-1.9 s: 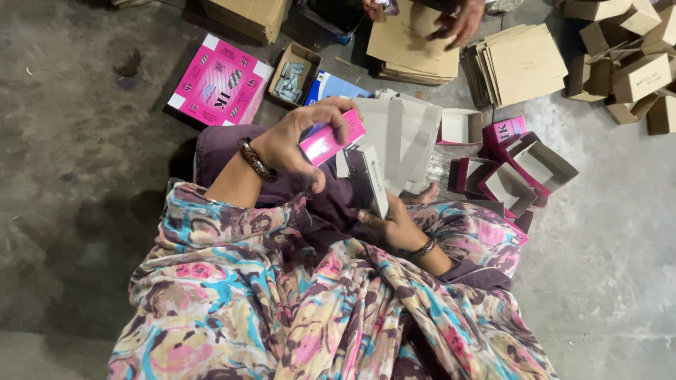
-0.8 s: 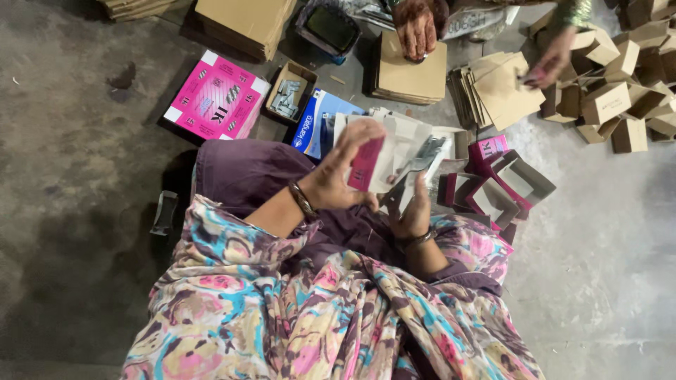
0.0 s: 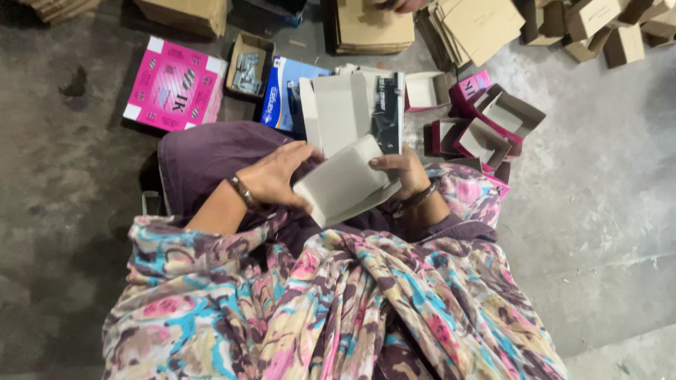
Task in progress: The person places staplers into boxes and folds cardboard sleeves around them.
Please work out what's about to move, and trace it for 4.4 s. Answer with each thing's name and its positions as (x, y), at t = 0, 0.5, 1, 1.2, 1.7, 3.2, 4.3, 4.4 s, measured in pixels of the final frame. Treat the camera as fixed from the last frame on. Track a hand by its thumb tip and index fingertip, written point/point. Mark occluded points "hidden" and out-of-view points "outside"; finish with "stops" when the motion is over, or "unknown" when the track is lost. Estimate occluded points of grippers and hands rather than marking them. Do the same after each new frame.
white and chrome stapler: (389, 114) (365, 117) (388, 127) (408, 129) (376, 141) (329, 194) (338, 160) (340, 151)
pink cardboard box with grey inside: (346, 182) (348, 194) (344, 170) (347, 171) (339, 185) (317, 148) (311, 136) (311, 123)
left hand: (311, 208)/(324, 151) (344, 162)/(333, 175) (309, 117)/(338, 133) (320, 119)/(348, 133) (332, 130)/(336, 124) (308, 205)/(323, 143) (320, 188)/(340, 108) (320, 171)/(334, 91)
right hand: (376, 161)/(369, 144) (372, 158)/(360, 147) (356, 163)/(370, 130) (363, 167)/(378, 120) (362, 164)/(374, 134) (325, 224)/(323, 189) (332, 194)/(336, 166) (336, 190)/(335, 159)

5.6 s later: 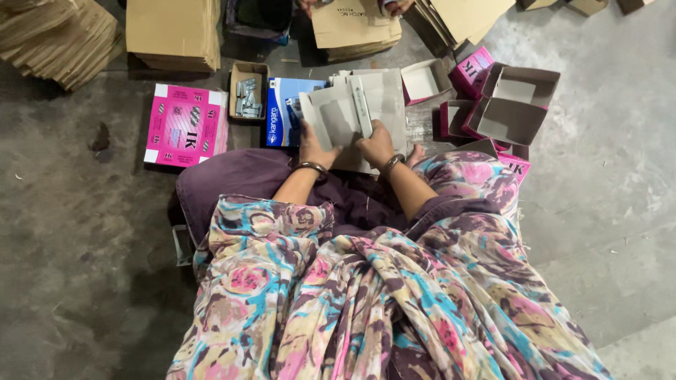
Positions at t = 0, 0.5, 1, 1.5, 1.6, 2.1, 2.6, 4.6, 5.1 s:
white and chrome stapler: (360, 108) (370, 102) (382, 103) (370, 111) (351, 120) (376, 100) (359, 112) (379, 108) (424, 103)
pink cardboard box with grey inside: (336, 118) (335, 119) (349, 143) (345, 163) (342, 172) (342, 165) (329, 186) (340, 183) (353, 174)
left hand: (341, 148)/(303, 116) (321, 121)/(310, 105) (335, 129)/(326, 107) (324, 127)/(334, 128) (323, 128)/(325, 137) (295, 118)/(318, 133) (320, 132)/(337, 134) unknown
right hand: (362, 140)/(365, 130) (363, 133)/(368, 116) (378, 138)/(378, 116) (362, 153)/(358, 154) (352, 160)/(349, 159) (354, 138)/(351, 132) (346, 149)/(345, 127) (364, 146)/(366, 124) (388, 137)/(394, 115)

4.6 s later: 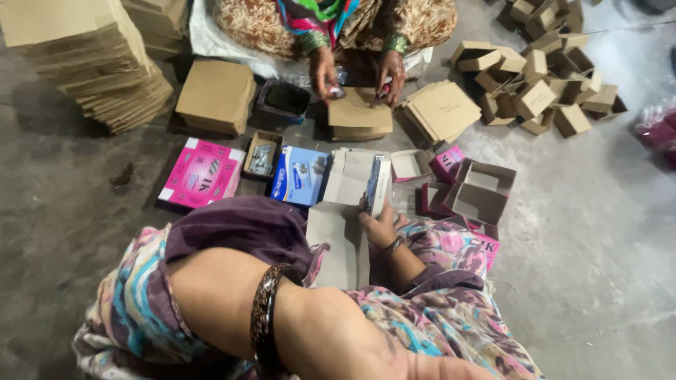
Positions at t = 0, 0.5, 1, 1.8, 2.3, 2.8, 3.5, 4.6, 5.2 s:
white and chrome stapler: (376, 187) (412, 187) (345, 217) (333, 234) (322, 252) (334, 231) (336, 223) (375, 196) (371, 194)
pink cardboard box with grey inside: (338, 245) (352, 235) (336, 259) (295, 188) (300, 207) (291, 199) (286, 196) (335, 229) (340, 239)
right hand: (362, 216)/(365, 199) (383, 210)/(388, 193) (355, 230)/(360, 203) (330, 265)/(325, 251) (319, 281)/(319, 260) (333, 260)/(326, 246) (337, 253)/(331, 241) (361, 226)/(360, 218) (351, 228)/(353, 216)

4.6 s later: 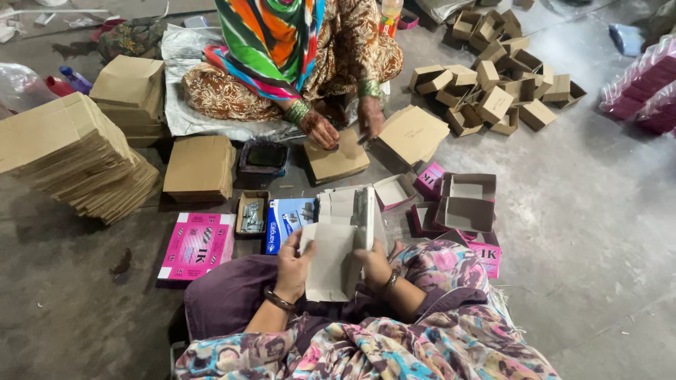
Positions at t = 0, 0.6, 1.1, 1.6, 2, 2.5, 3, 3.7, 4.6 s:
white and chrome stapler: (364, 220) (359, 220) (362, 226) (338, 248) (348, 244) (335, 265) (321, 279) (323, 265) (329, 236)
pink cardboard box with grey inside: (331, 262) (338, 271) (332, 282) (333, 301) (340, 301) (284, 218) (303, 242) (283, 244) (254, 215)
left hand: (316, 242)/(314, 229) (314, 243)/(308, 262) (316, 245)/(336, 251) (316, 261)/(321, 253) (306, 287)/(335, 260) (288, 269)/(274, 221) (292, 295)/(288, 250) (271, 279)/(271, 245) (278, 223)/(254, 186)
right hand: (357, 253)/(355, 245) (346, 258)/(346, 245) (345, 267)/(344, 236) (348, 273)/(343, 243) (350, 267)/(352, 249) (337, 297)/(329, 280) (326, 311)/(316, 283) (329, 294)/(323, 274) (328, 269)/(324, 260)

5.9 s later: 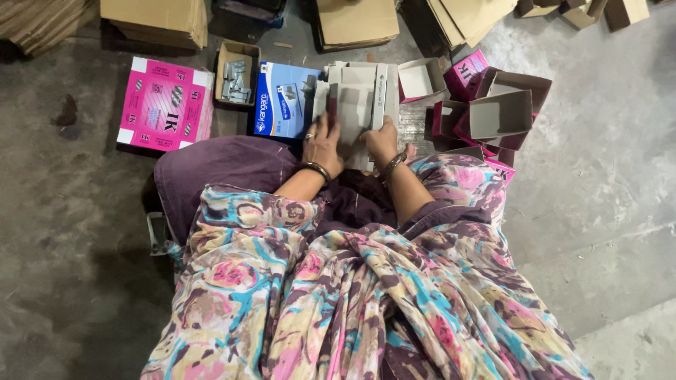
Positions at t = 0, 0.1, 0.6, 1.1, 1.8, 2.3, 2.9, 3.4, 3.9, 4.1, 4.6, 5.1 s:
white and chrome stapler: (378, 99) (377, 99) (391, 96) (400, 84) (392, 114) (403, 108) (358, 145) (343, 131) (348, 172) (340, 186) (326, 192) (336, 182)
pink cardboard box with grey inside: (354, 111) (351, 112) (348, 125) (344, 112) (365, 173) (354, 177) (335, 197) (328, 194) (294, 125) (303, 134) (302, 151) (286, 156)
left hand: (338, 159)/(335, 118) (339, 157)/(336, 119) (332, 126)/(323, 113) (321, 123)/(314, 93) (345, 139)/(352, 140) (312, 120)/(338, 136) (331, 143)/(333, 129) (311, 151)/(331, 120) (306, 181)/(305, 128) (311, 194)/(309, 141) (302, 211)/(309, 153) (292, 213)/(285, 159)
right hand: (366, 136)/(373, 124) (365, 135)/(373, 123) (371, 133)/(378, 119) (382, 104)/(378, 107) (385, 149)/(374, 152) (370, 148)/(371, 129) (362, 174)/(370, 139) (349, 159)/(363, 133) (346, 206)/(341, 187) (339, 218)/(332, 196) (325, 227)/(326, 206) (337, 215)/(331, 195)

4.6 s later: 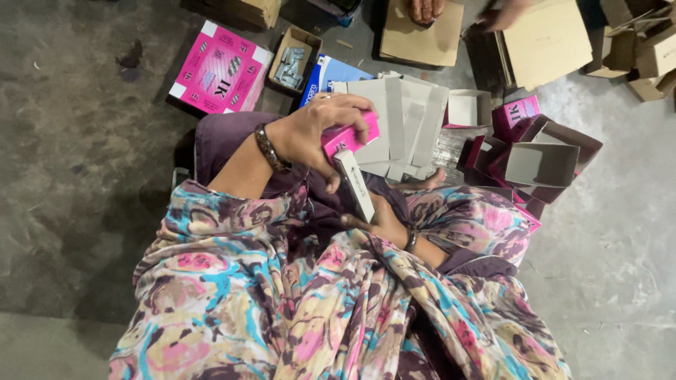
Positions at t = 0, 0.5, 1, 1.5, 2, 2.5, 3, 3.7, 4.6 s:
white and chrome stapler: (354, 186) (368, 177) (367, 165) (436, 146) (425, 127) (385, 132) (395, 145) (388, 166) (429, 120)
pink cardboard box with grey inside: (351, 135) (335, 135) (333, 136) (399, 141) (378, 165) (355, 197) (362, 186) (354, 204) (372, 184)
left hand: (335, 192)/(357, 138) (328, 190)/(333, 138) (335, 189)/(354, 105) (393, 188)/(368, 104) (334, 209)/(358, 143) (354, 166)/(357, 182) (345, 134)/(365, 146) (349, 154)/(357, 141) (349, 182)/(377, 141)
right hand: (345, 219)/(350, 199) (362, 209)/(360, 188) (359, 199)/(361, 184) (435, 153)/(413, 147) (406, 167)/(406, 152) (384, 168)/(378, 155) (377, 174)/(396, 144) (378, 187)/(395, 157) (404, 148)/(404, 144)

